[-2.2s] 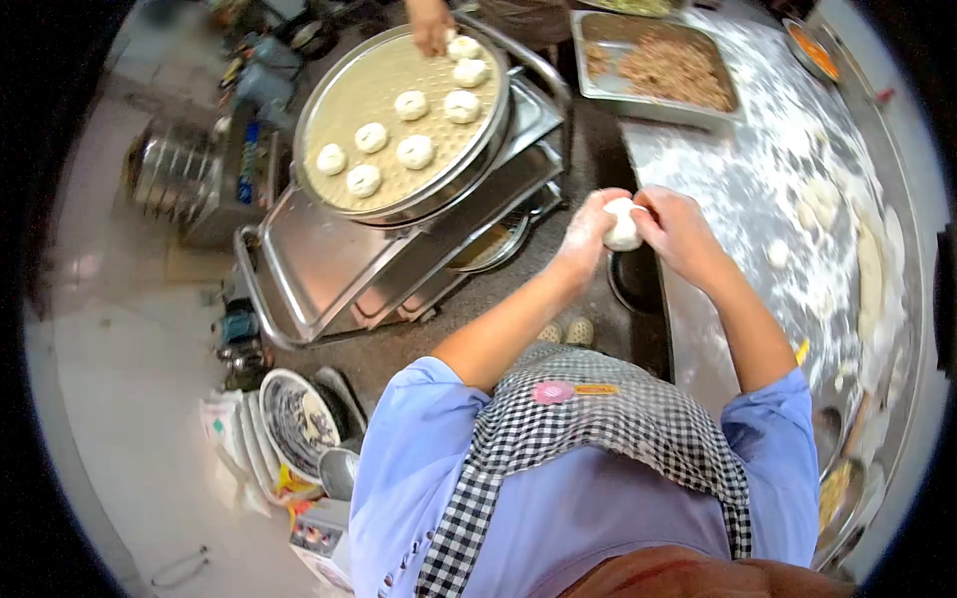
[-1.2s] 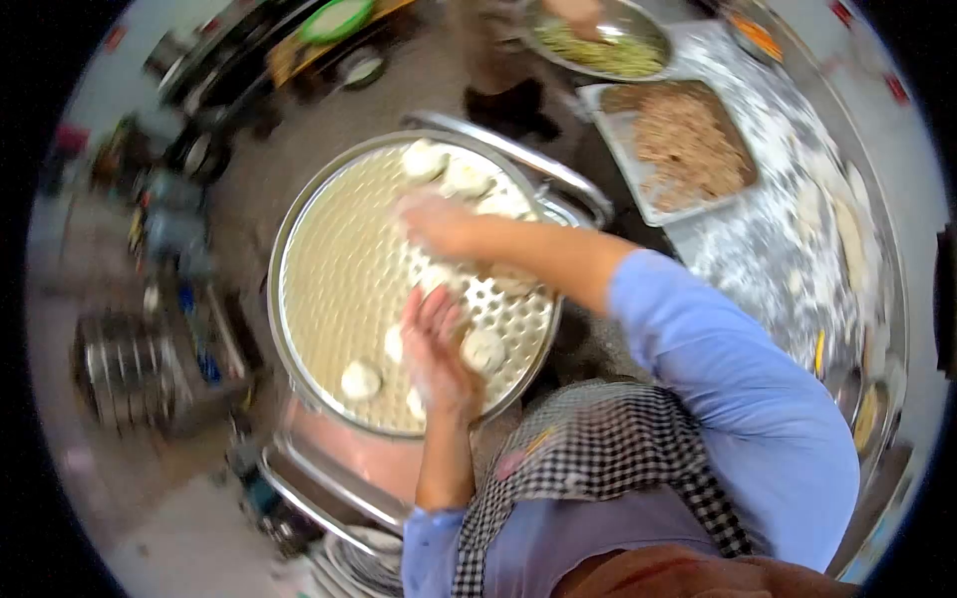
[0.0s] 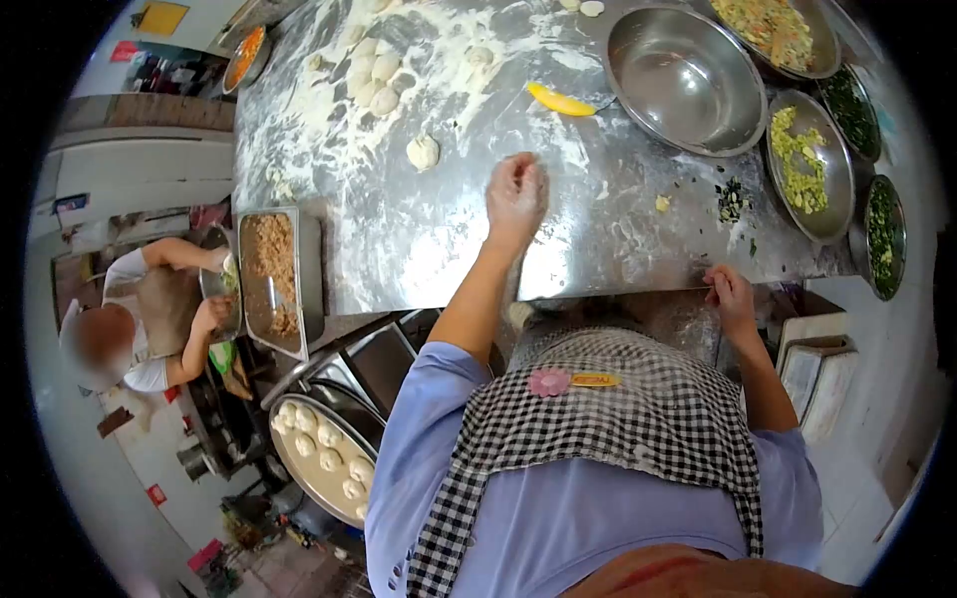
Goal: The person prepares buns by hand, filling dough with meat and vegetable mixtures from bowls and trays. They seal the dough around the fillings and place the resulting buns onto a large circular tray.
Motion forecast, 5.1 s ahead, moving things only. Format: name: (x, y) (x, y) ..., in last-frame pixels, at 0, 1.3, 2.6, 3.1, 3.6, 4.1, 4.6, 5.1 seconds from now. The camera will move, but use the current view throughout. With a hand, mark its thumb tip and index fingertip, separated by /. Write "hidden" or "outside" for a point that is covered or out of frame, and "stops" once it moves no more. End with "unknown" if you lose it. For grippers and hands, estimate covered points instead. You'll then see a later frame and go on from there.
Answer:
dough wrapper / oval meat bun: hidden hidden (493, 204) (499, 201) (568, 247) (484, 254) (388, 341) (354, 324)
wooden filling spatula: hidden hidden hidden hidden hidden (808, 33) (479, 93) (467, 119)
left hand: (535, 170)/(526, 161) (505, 192)/(508, 178) (474, 191)/(475, 193) (529, 199)/(522, 174) (587, 233)/(572, 213) (513, 249)/(486, 233) (404, 329)/(380, 318) (360, 306)/(352, 300)
right hand: (715, 274)/(708, 277) (699, 295)/(695, 290) (537, 208)/(537, 206) (710, 64)/(716, 65) (784, 47)/(790, 42) (812, 69)/(810, 68) (529, 120)/(518, 98) (498, 133)/(489, 124)

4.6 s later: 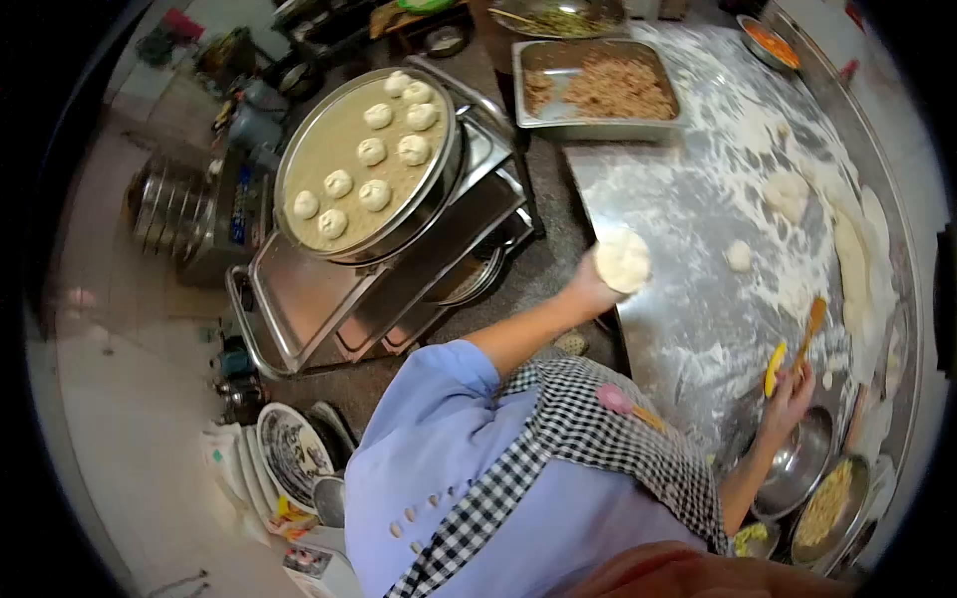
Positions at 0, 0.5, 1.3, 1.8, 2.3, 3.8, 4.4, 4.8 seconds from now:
dough wrapper / oval meat bun: (622, 260) (628, 217) (481, 94) (483, 101) (518, 95) (498, 94) (505, 96) (527, 65)
wooden filling spatula: (808, 336) (781, 315) (617, 102) (627, 122) (587, 82) (598, 113) (585, 93) (551, 67)
left hand: (646, 284)/(644, 252) (653, 227)/(650, 214) (505, 93)/(501, 88) (504, 101)/(498, 95) (538, 98)/(527, 87) (522, 102)/(503, 81) (527, 105)/(513, 85) (546, 76)/(536, 53)
right hand: (791, 375)/(801, 362) (775, 343)/(777, 332) (655, 105)/(637, 97) (650, 116)/(643, 116) (597, 79)/(585, 85) (624, 108)/(615, 108) (602, 88)/(589, 95) (594, 80)/(569, 60)

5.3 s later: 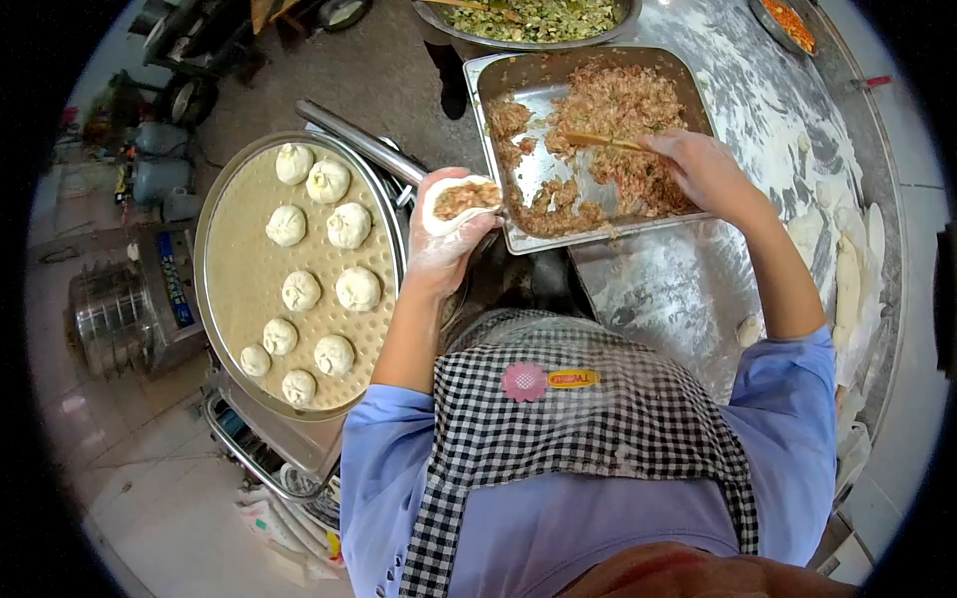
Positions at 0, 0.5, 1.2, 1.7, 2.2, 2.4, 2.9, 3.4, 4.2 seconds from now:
dough wrapper / oval meat bun: (461, 203) (461, 219) (464, 225) (480, 215) (540, 186) (543, 176) (601, 178) (564, 173) (559, 251)
wooden filling spatula: (607, 142) (573, 175) (565, 188) (584, 183) (597, 188) (629, 171) (664, 92) (594, 175) (621, 174)
left hand: (496, 222)/(468, 173) (490, 234)/(466, 188) (493, 241)/(466, 196) (512, 234)/(483, 186) (578, 226)/(554, 144) (579, 215)/(555, 130) (636, 237)/(602, 116) (603, 237)/(595, 138) (580, 285)/(584, 225)
right hand: (668, 164)/(639, 143) (619, 180)/(601, 166) (606, 186)/(587, 178) (630, 190)/(601, 181) (669, 213)/(627, 185) (722, 199)/(682, 158) (630, 193)/(624, 131) (682, 201)/(641, 172) (626, 280)/(622, 221)

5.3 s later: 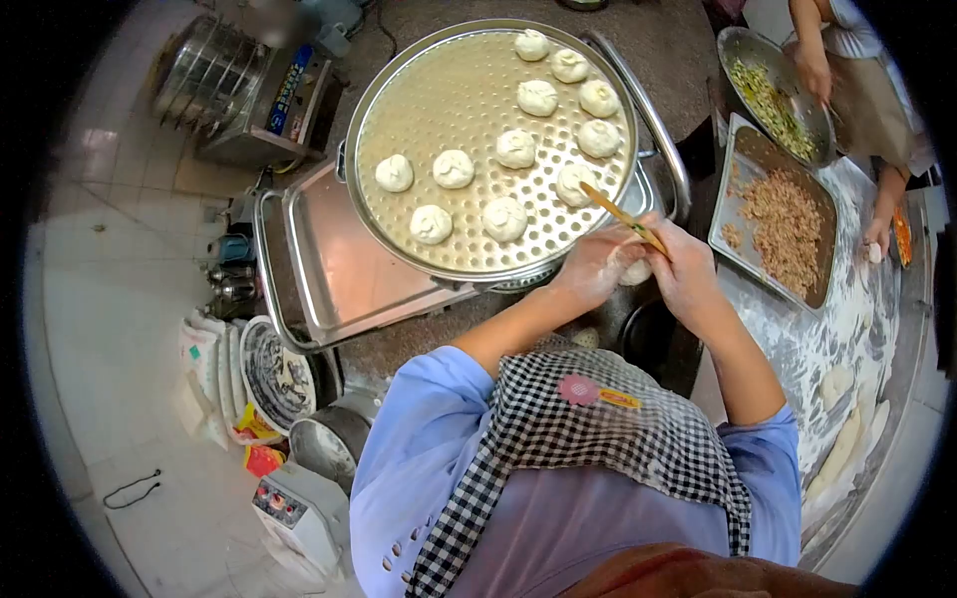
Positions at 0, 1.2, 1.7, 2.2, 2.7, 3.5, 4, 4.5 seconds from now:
dough wrapper / oval meat bun: (631, 266) (483, 119) stops
dough wrapper / oval meat bun: hidden hidden hidden hidden (747, 395) (751, 310) (703, 207) (702, 210)
wooden filling spatula: (622, 217) (733, 430) (697, 522) (754, 488) (746, 466) (805, 267) (785, 260) (757, 261)
left hand: (640, 248)/(651, 233) (779, 368)/(791, 358) (818, 407)/(823, 392) (729, 417)/(753, 413) (767, 396)/(776, 379) (755, 304)/(765, 292) (723, 224)/(718, 213) (717, 217)/(712, 207)
right hand: (647, 249)/(643, 226) (721, 447)/(711, 447) (688, 529)/(680, 528) (736, 506)/(731, 503) (736, 482)/(731, 477) (807, 306)/(805, 299) (803, 279)/(802, 274) (772, 267)/(768, 269)

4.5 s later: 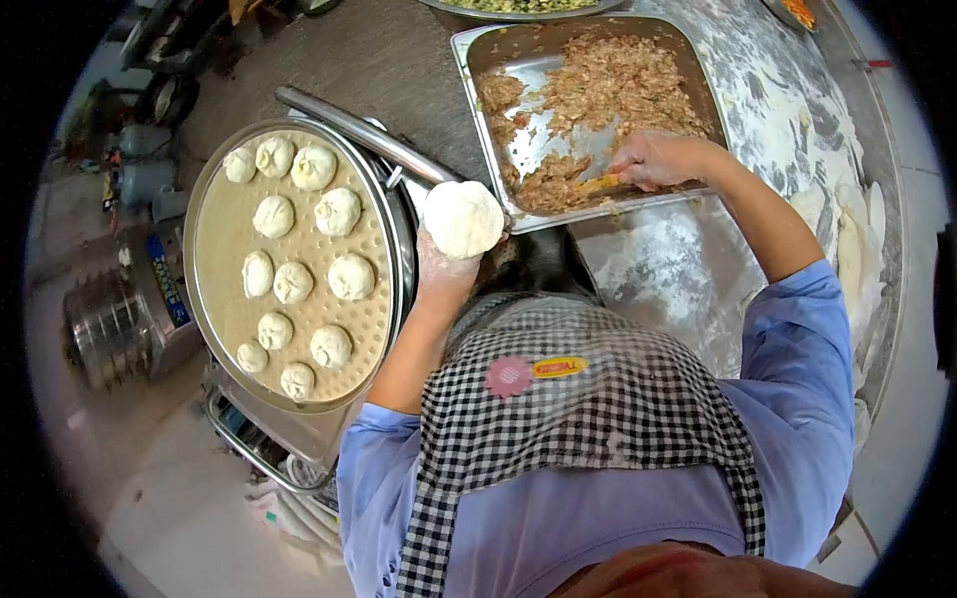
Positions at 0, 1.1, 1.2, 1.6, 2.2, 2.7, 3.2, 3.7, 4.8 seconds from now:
dough wrapper / oval meat bun: (462, 218) (527, 136) (523, 148) (418, 177) (433, 199) (490, 151) (515, 146) (517, 136) (524, 254)
wooden filling spatula: (603, 182) (590, 143) (582, 149) (564, 120) (549, 142) (556, 129) (572, 145) (549, 134) (570, 263)
left hand: (484, 213)/(478, 195) (581, 168)/(535, 96) (573, 172)/(529, 104) (462, 189)/(417, 144) (471, 212)/(435, 175) (527, 179)/(491, 125) (566, 177)/(538, 114) (558, 175)/(531, 103) (565, 321)/(558, 261)
right hand: (625, 178)/(624, 178) (666, 170)/(624, 142) (665, 165)/(612, 142) (616, 132)/(600, 122) (588, 140)/(568, 138) (620, 153)/(587, 129) (642, 166)/(600, 137) (651, 152)/(601, 127) (630, 283)/(597, 249)

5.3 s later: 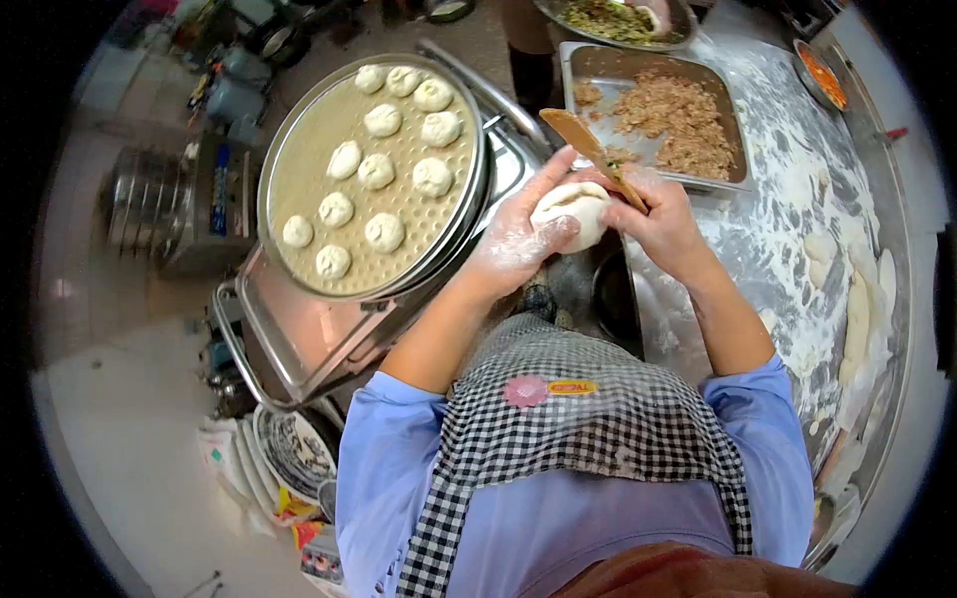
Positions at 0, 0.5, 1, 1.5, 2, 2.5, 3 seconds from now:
dough wrapper / oval meat bun: (571, 215) (462, 251) (289, 200) stops
wooden filling spatula: (598, 155) (431, 221) (240, 188) (422, 227) (580, 290) (619, 296) (613, 299)
large round perforated steamer tray: (372, 175) (372, 175) (372, 175) (359, 182) (348, 189) (340, 191) (340, 191)
left hand: (573, 221)/(579, 160) (419, 247)/(450, 205) (261, 188)/(270, 179) (251, 212)/(248, 200) (263, 252)/(263, 242) (348, 249)/(308, 225) (325, 194)/(327, 167)
right hand: (598, 215)/(594, 188) (445, 243)/(438, 231) (262, 194)/(263, 189) (422, 239)/(420, 226) (572, 306)/(579, 317) (632, 317)/(629, 292) (631, 321)/(632, 293)

